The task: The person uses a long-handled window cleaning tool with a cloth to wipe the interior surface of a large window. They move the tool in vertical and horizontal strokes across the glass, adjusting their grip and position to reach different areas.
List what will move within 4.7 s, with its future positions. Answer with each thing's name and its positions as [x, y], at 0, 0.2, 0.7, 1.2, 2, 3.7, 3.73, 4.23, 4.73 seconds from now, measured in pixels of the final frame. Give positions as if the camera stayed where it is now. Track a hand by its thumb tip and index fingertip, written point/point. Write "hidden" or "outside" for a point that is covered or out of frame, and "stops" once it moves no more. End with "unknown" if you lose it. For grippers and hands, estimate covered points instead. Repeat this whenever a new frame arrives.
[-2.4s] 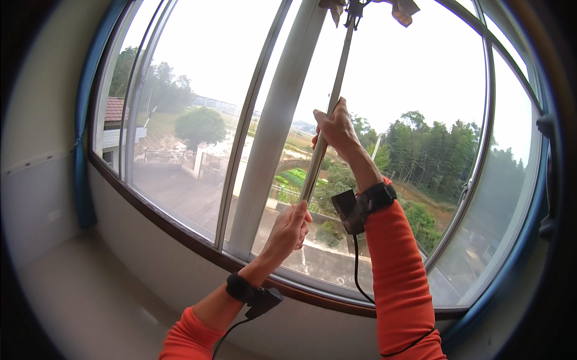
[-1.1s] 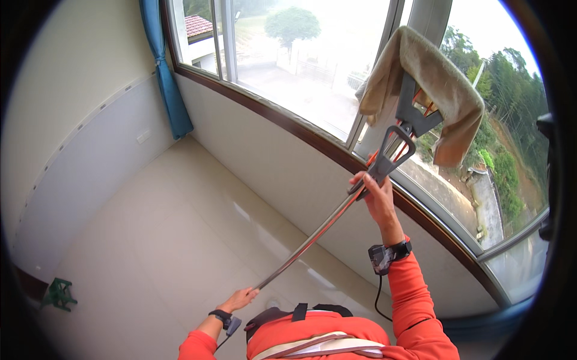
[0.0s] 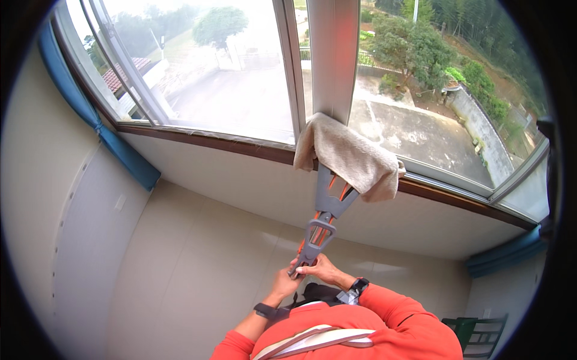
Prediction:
long-handled mop with beige cloth: [328, 207] [329, 208] [325, 236] [291, 246] [241, 259] [182, 240] stops
sliding window screen: [212, 63] [212, 63] [212, 63] [212, 63] [212, 63] [212, 63] [212, 63] [339, 130] [394, 134]
left hand: [304, 271]/[299, 266] [297, 271]/[290, 267] [267, 271]/[264, 264] [259, 270]/[258, 263] [228, 273]/[236, 283] [179, 265]/[192, 265] [180, 266]/[193, 265] [182, 270]/[197, 271] [180, 269]/[194, 271]
right hand: [298, 269]/[297, 256] [303, 258]/[295, 240] [300, 252]/[299, 235] [267, 267]/[267, 260] [298, 136]/[314, 116] [304, 149]/[288, 139] [291, 146]/[276, 137] [278, 149]/[275, 141] [301, 170]/[298, 162]

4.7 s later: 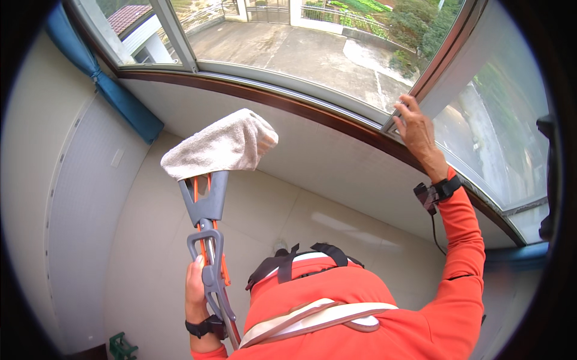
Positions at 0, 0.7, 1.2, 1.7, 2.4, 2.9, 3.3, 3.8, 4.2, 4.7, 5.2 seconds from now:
long-handled mop with beige cloth: [205, 212] [227, 136] [277, 77] [274, 79] [336, 102] [308, 111] [279, 112] [267, 103] [273, 25] [273, 58] [265, 121]
sliding window screen: [491, 112] outside stops
left hand: [198, 256]/[221, 258] [215, 198]/[231, 183] [278, 94]/[285, 93] [284, 81]/[285, 79] [300, 96]/[302, 87] [280, 114]/[284, 123] [256, 121]/[262, 131] [244, 116]/[249, 126] [230, 39]/[238, 51] [227, 68]/[233, 74] [243, 133]/[247, 140]
right hand: [396, 122]/[395, 111] [236, 270]/[226, 230] [269, 142]/[274, 131] [280, 115]/[282, 104] [276, 156]/[287, 153] [262, 206]/[267, 208] [240, 245]/[245, 245] [228, 246]/[232, 248] [230, 210]/[234, 212] [226, 231]/[227, 238] [218, 253]/[217, 259]

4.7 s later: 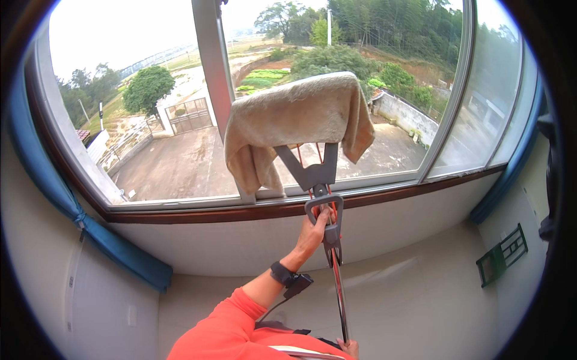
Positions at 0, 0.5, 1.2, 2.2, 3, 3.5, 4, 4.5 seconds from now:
long-handled mop with beige cloth: [317, 176] [318, 236] [299, 234] [302, 240] [307, 171] [314, 235] [315, 188] [314, 164]
left hand: [326, 209]/[331, 211] [328, 258]/[331, 261] [309, 259]/[310, 264] [318, 264]/[318, 267] [330, 209]/[331, 210] [328, 260]/[328, 260] [333, 225]/[332, 226] [330, 206]/[333, 203]
right hand: [339, 339]/[342, 344] [339, 359]/outside [334, 359]/outside outside [345, 330]/[348, 334] unknown

